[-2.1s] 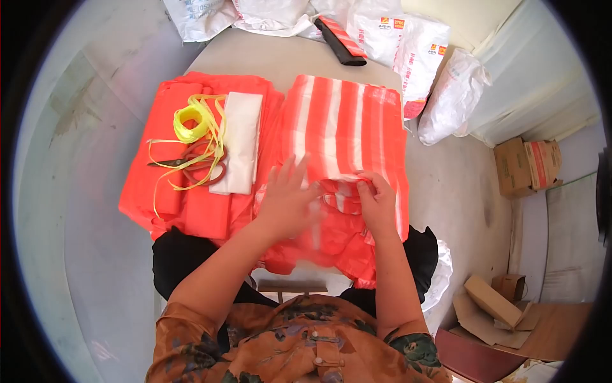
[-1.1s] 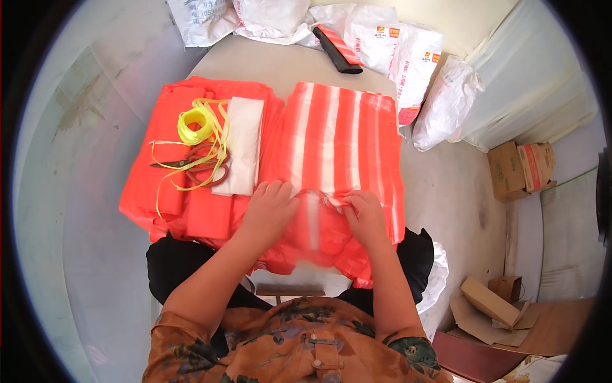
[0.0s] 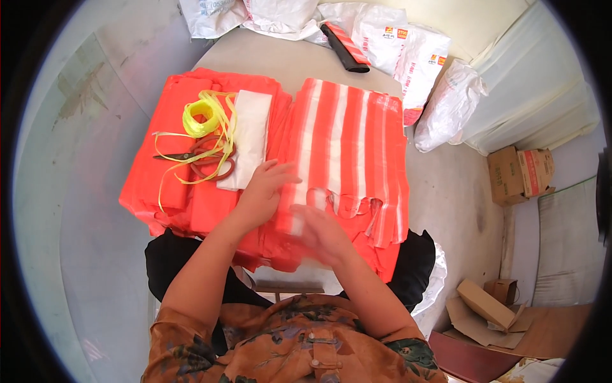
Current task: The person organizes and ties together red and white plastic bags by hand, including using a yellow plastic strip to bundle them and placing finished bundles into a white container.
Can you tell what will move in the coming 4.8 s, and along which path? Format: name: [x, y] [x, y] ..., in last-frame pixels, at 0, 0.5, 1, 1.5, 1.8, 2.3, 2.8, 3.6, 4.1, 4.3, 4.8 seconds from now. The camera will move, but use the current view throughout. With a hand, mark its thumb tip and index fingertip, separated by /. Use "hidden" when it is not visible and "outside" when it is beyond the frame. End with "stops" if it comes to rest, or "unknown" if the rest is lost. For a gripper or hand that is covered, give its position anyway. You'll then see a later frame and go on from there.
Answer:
batch of red and white striped plastic bags: [344, 150] [345, 146] [343, 144] [346, 144] [345, 144] [346, 147] [348, 148] [355, 151] [354, 150] [356, 162] [349, 183]
left hand: [274, 186]/[293, 176] [303, 187]/[309, 172] [302, 185]/[312, 165] [304, 189]/[317, 172] [309, 193]/[319, 176] [310, 204]/[324, 183] [329, 208]/[348, 179] [329, 190]/[348, 174] [328, 191]/[343, 174] [323, 207]/[346, 192] [313, 232]/[343, 223]
right hand: [306, 207]/[290, 207] [363, 182]/[346, 178] [336, 191]/[340, 177] [348, 186]/[356, 186] [361, 198]/[369, 188] [352, 209]/[353, 198] [355, 202]/[349, 195] [393, 194]/[395, 183] [394, 191]/[398, 181] [388, 223]/[396, 204] [385, 253]/[384, 241]

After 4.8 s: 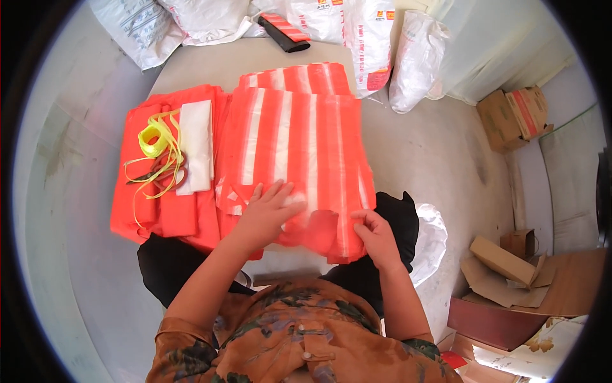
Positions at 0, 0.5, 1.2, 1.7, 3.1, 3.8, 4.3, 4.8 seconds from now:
batch of red and white striped plastic bags: [298, 161] [295, 152] [295, 152] [295, 151] [295, 148] [297, 150] [295, 165] [297, 163]
left hand: [275, 217]/[301, 203] [284, 222]/[306, 210] [288, 222]/[307, 211] [287, 218]/[299, 209] [280, 206]/[291, 186] [276, 200]/[288, 186] [258, 208]/[254, 200] [257, 192]/[249, 191]
right hand: [355, 226]/[352, 212] [326, 187]/[315, 185] [309, 191]/[307, 192] [305, 191]/[305, 181] [317, 205]/[304, 190] [312, 202]/[303, 190] [319, 198]/[319, 200] [332, 175]/[333, 168]

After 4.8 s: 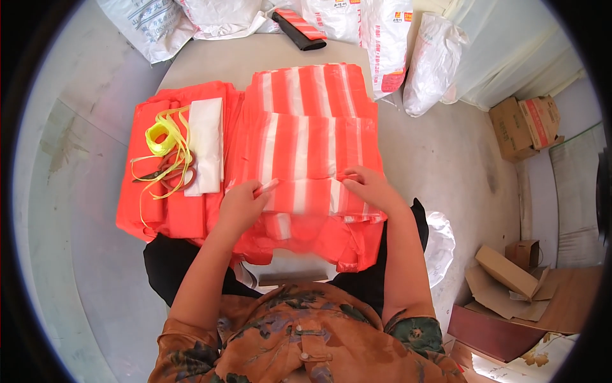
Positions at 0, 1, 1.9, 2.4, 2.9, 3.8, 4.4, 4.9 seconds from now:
batch of red and white striped plastic bags: [310, 168] [311, 169] [314, 175] [315, 175] [318, 176] [317, 174] [320, 173] [313, 190]
left hand: [268, 196]/[259, 194] [255, 198]/[247, 190] [249, 209]/[256, 196] [261, 170]/[252, 165] [261, 176]/[251, 155] [286, 197]/[302, 176] [290, 189]/[301, 170] [268, 205]/[277, 192]
right hand: [345, 182]/[346, 173] [367, 201]/[364, 200] [380, 213]/[372, 202] [373, 180]/[378, 169] [372, 178]/[378, 170] [349, 201]/[342, 179] [346, 195]/[339, 174] [354, 220]/[354, 206]

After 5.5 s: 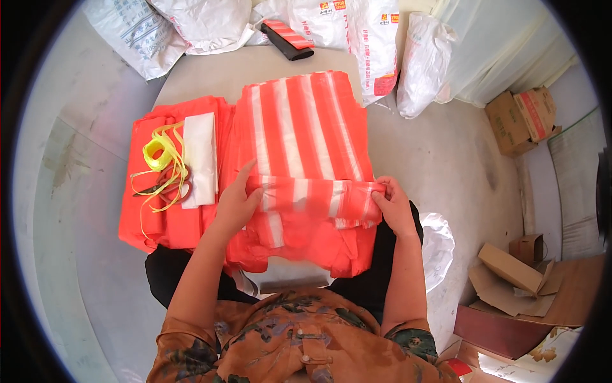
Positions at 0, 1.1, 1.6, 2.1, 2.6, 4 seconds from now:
batch of red and white striped plastic bags: [315, 198] [315, 192] [316, 192] [316, 192] [318, 192] [308, 211]
left hand: [264, 194]/[255, 164] [298, 209]/[311, 185] [295, 200]/[307, 180] [297, 203]/[307, 182] [292, 199]/[304, 182] [309, 249]/[300, 220]
right hand: [372, 195]/[374, 183] [333, 209]/[325, 186] [332, 203]/[322, 182] [341, 202]/[333, 187] [342, 201]/[332, 188] [318, 236]/[321, 216]

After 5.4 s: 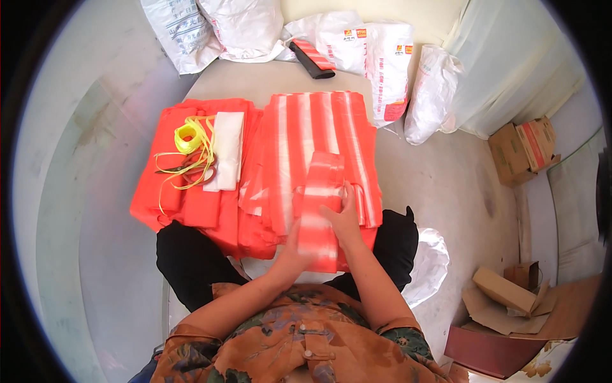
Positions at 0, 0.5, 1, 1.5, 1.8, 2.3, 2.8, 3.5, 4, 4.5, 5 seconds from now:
batch of red and white striped plastic bags: [321, 211] [321, 208] [324, 191] stops
yellow plastic strip: [178, 173] [178, 173] [178, 173] [178, 173] [186, 173] [253, 190] [270, 222] [298, 203] [277, 227] [279, 228] [298, 223]
left hand: [317, 256]/[299, 220] [315, 243]/[308, 225] [261, 223]/[262, 219] [170, 191]/[163, 182] [176, 190]/[172, 187] [272, 240]/[273, 241] [271, 219]/[279, 218] [304, 201]/[305, 195] [286, 215]/[292, 217] [288, 231]/[287, 232] [299, 237]/[297, 223]
right hand: [321, 208]/[345, 182] [323, 208]/[344, 177] [329, 189]/[344, 164] [332, 193]/[347, 169] [333, 189]/[341, 170] [271, 231]/[263, 223] [325, 248]/[322, 242] [337, 233]/[334, 228] [313, 274]/[307, 270] [320, 269]/[314, 264] [327, 265]/[320, 259]

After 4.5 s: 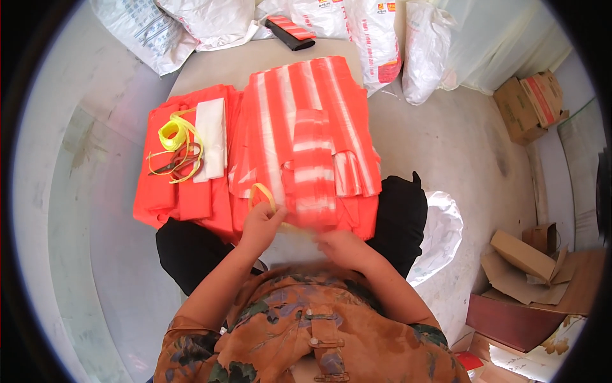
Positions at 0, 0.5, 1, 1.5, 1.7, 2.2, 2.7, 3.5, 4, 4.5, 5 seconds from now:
batch of red and white striped plastic bags: [314, 167] [314, 167] [314, 167] [313, 169] [314, 170] [314, 168] [312, 169] [313, 172] [324, 168] [323, 157] [326, 175]
yellow plastic strip: [274, 209] [293, 200] [292, 186] [286, 192] [277, 203] [283, 202] [285, 187] [280, 187] [300, 181] [299, 164] [290, 165]
left hand: [284, 210]/[283, 212] [296, 215]/[293, 201] [307, 210]/[297, 201] [302, 202]/[309, 197] [300, 201]/[311, 192] [297, 201]/[304, 197] [300, 185]/[308, 185] [290, 184]/[299, 184] [298, 178]/[303, 183] [289, 160]/[295, 165] [292, 164]/[296, 170]
right hand: [321, 247]/[315, 241] [328, 242]/[321, 236] [330, 242]/[323, 239] [345, 241]/[335, 239] [347, 227]/[341, 227] [335, 201]/[335, 191] [331, 202]/[332, 185] [343, 163]/[343, 163] [356, 161]/[356, 161] [361, 155]/[363, 155] [362, 158]/[361, 157]

